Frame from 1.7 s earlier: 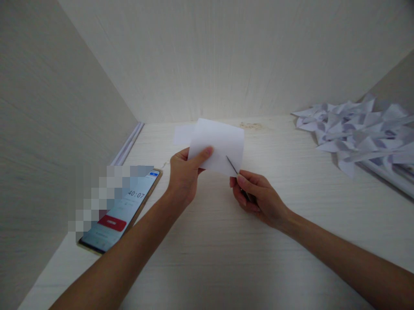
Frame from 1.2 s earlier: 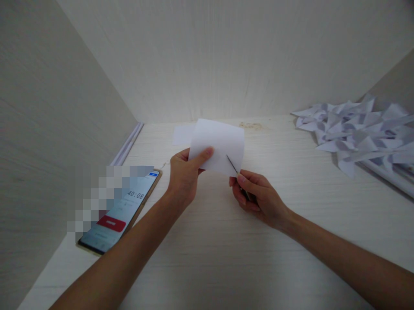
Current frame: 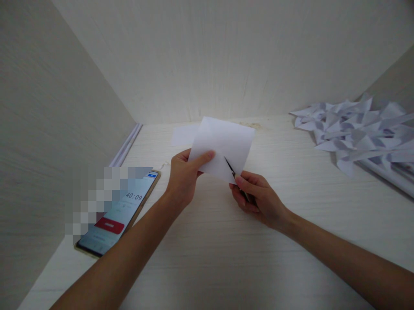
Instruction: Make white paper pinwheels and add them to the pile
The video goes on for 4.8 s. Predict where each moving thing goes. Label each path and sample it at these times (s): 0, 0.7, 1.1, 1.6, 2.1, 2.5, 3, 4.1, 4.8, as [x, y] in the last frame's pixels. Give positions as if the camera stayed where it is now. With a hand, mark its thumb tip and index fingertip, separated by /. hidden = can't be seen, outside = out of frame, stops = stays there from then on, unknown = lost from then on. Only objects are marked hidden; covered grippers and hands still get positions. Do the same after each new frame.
creased white paper square: [221, 147] [222, 145] [222, 145] [222, 147] [217, 152] [197, 133] [208, 128] [211, 132] [211, 132]
left hand: [217, 152]/[212, 150] [217, 152]/[212, 148] [219, 153]/[213, 150] [218, 153]/[213, 151] [211, 153]/[210, 153] [194, 142]/[189, 148] [210, 147]/[208, 149] [218, 151]/[218, 152] [218, 150]/[219, 152]

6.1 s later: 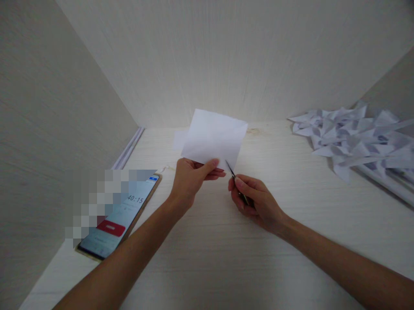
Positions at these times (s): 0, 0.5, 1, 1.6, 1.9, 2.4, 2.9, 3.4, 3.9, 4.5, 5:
creased white paper square: [214, 139] [219, 142] [218, 145] [220, 144] [222, 146] [224, 148] [227, 150] stops
left hand: [223, 159]/[221, 168] [226, 163]/[225, 170] [225, 162]/[222, 164] [223, 162]/[217, 160] [224, 163]/[218, 161] [226, 165]/[221, 163] [228, 166]/[223, 166] stops

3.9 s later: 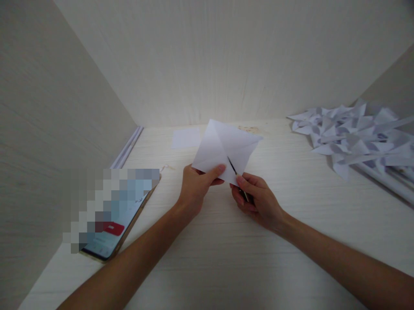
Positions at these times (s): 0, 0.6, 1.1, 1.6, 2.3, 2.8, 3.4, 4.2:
creased white paper square: [225, 150] [225, 150] [225, 150] [215, 150] [201, 139] [210, 136] [210, 136] [208, 141]
left hand: [228, 166]/[222, 161] [227, 165]/[221, 161] [228, 166]/[222, 162] [205, 156]/[203, 154] [208, 154]/[210, 154] [220, 155]/[218, 155] [221, 156]/[218, 155] [216, 154]/[211, 150]

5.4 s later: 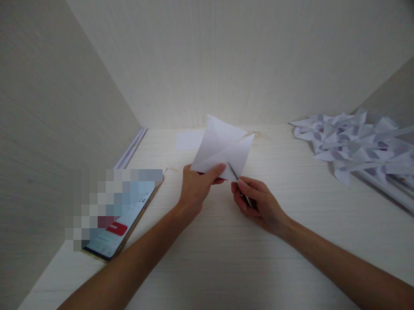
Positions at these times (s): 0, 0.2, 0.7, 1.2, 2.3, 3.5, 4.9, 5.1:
creased white paper square: [222, 149] [224, 150] [228, 153] [228, 154] [208, 132] [219, 138] [213, 142] [214, 141]
left hand: [228, 165]/[222, 163] [229, 166]/[223, 165] [232, 168]/[226, 168] [232, 169]/[227, 168] [211, 150]/[206, 153] [223, 157]/[219, 159] [230, 164]/[227, 162] [230, 165]/[227, 162]

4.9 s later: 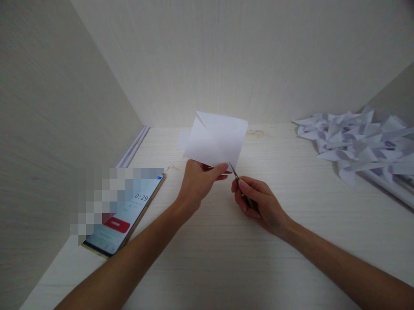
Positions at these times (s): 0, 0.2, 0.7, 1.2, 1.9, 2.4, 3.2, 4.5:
creased white paper square: [215, 140] [217, 140] [219, 141] [221, 141] [225, 149] [227, 150] [230, 152] [204, 141]
left hand: [232, 163]/[230, 161] [233, 164]/[229, 160] [230, 162]/[227, 160] [228, 159]/[222, 147] [233, 165]/[228, 155] [234, 168]/[229, 160] [236, 171]/[231, 172] [216, 156]/[211, 149]
right hand: [236, 180]/[235, 192] [236, 180]/[236, 192] [235, 181]/[237, 194] [236, 181]/[237, 193] [238, 181]/[238, 192] [238, 180]/[238, 191] [239, 179]/[239, 190] [235, 179]/[231, 183]

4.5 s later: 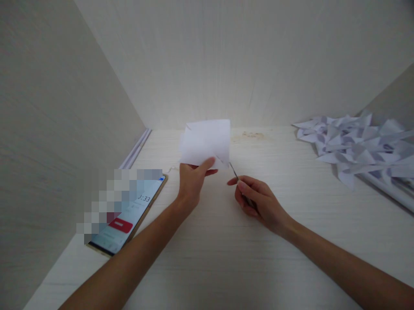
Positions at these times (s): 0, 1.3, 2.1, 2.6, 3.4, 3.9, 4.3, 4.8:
creased white paper square: [206, 144] [217, 159] [218, 159] [206, 156] [201, 155] stops
small dark thread snips: [240, 184] [254, 174] [255, 173] [246, 178] [237, 187] stops
left hand: [217, 158]/[213, 151] [235, 172]/[229, 171] [236, 174]/[233, 175] [224, 167]/[219, 166] [220, 164]/[217, 163] stops
right hand: [236, 181]/[232, 185] [238, 184]/[240, 184] [237, 179]/[244, 188] [244, 169]/[234, 182] [232, 182]/[229, 195] stops

